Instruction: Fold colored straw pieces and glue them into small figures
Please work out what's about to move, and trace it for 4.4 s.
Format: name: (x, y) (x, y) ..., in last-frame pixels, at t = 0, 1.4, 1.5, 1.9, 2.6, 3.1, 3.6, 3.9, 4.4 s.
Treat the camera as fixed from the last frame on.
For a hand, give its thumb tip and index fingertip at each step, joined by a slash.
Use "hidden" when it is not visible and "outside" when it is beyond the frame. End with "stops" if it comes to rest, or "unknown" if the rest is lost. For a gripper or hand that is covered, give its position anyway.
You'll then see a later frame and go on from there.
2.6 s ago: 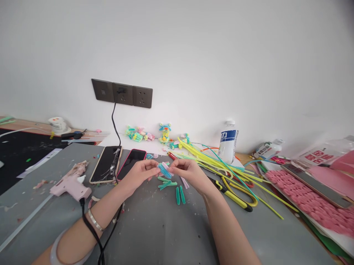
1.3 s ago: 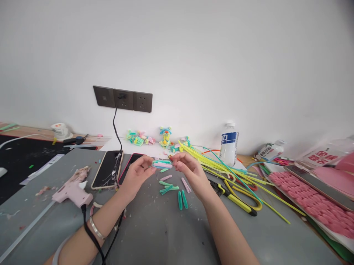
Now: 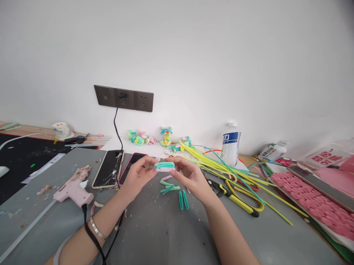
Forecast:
left hand: (158, 167)/(158, 166) (159, 172)/(160, 166) (159, 171)/(160, 167) (159, 171)/(160, 172) (157, 170)/(157, 173) (157, 171)/(158, 174) (157, 169)/(157, 173) (158, 170)/(160, 169) (157, 171)/(160, 167)
right hand: (170, 170)/(165, 162) (168, 172)/(167, 168) (167, 173)/(167, 168) (167, 173)/(166, 169) (170, 172)/(169, 170) stops

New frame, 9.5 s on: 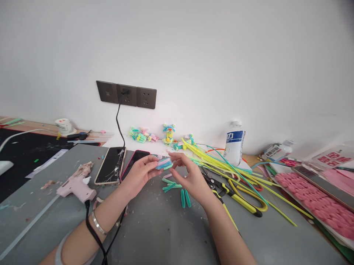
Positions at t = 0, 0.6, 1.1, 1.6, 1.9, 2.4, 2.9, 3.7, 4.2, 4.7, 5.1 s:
bundle of blue, pink and green folded craft pieces: (164, 164) (167, 167) (169, 167) (170, 163) (165, 165) (163, 164) (159, 163) (166, 175) (168, 182) (170, 181) (186, 179)
left hand: (160, 161)/(158, 162) (165, 166)/(161, 168) (157, 157)/(159, 162) (168, 174)/(165, 162) (166, 171)/(165, 163) (165, 168)/(163, 162) (155, 167)/(159, 162) (161, 179)/(167, 176) (166, 185)/(171, 181) (167, 187)/(172, 176) (164, 176)/(166, 169)
right hand: (172, 168)/(169, 155) (171, 168)/(168, 161) (172, 168)/(171, 163) (174, 165)/(174, 161) (169, 168)/(168, 163) (166, 170)/(167, 165) (174, 160)/(173, 160) (170, 175)/(164, 170) (170, 183)/(168, 173) (172, 183)/(169, 169) (188, 183)/(179, 165)

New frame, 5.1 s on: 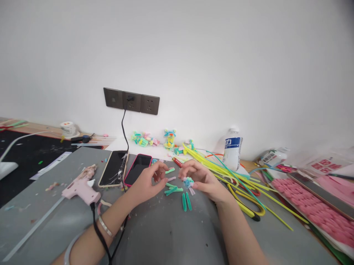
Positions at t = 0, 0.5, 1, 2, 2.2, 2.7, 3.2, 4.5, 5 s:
bundle of blue, pink and green folded craft pieces: (189, 182) (191, 198) (179, 191) (172, 175) (171, 174) (173, 176) (161, 162) (156, 157) (162, 162)
pink hot glue gun: (81, 187) (81, 187) (81, 187) (81, 187) (81, 187) (81, 187) (81, 187) (93, 148) (206, 178)
left hand: (167, 179)/(169, 172) (168, 175)/(169, 174) (176, 197)/(179, 186) (162, 179)/(168, 177) (160, 178)/(168, 176) (163, 179)/(170, 179) (160, 162)/(158, 163) (155, 158)/(152, 157) (161, 164)/(156, 160)
right hand: (190, 185)/(182, 168) (196, 205)/(179, 178) (180, 192)/(168, 165) (185, 164)/(176, 156) (185, 161)/(177, 155) (186, 159)/(180, 154) (190, 161)/(188, 157) (98, 165)/(99, 150) (203, 181)/(189, 177)

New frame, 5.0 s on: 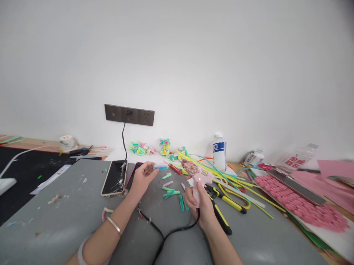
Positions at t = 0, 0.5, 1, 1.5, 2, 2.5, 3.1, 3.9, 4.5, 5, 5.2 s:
bundle of blue, pink and green folded craft pieces: (160, 167) (161, 169) (159, 166) (150, 160) (154, 162) (152, 161) (162, 169) (164, 171) (163, 169) stops
pink hot glue gun: (198, 177) (186, 181) (186, 179) (181, 184) (185, 182) (186, 181) (188, 181) (187, 181) (188, 180) stops
left hand: (159, 169)/(155, 166) (161, 173)/(158, 170) (159, 168)/(155, 166) (151, 161)/(147, 161) (154, 163)/(150, 162) (153, 163)/(149, 162) (161, 172)/(159, 169) (161, 174)/(160, 170) (160, 172)/(159, 169) (159, 170)/(157, 167) (158, 170)/(157, 166)
right hand: (196, 180)/(184, 179) (186, 186)/(175, 191) (187, 184)/(175, 189) (180, 189)/(178, 197) (185, 187)/(177, 193) (185, 187)/(180, 193) (188, 186)/(177, 192) (187, 186)/(177, 193) stops

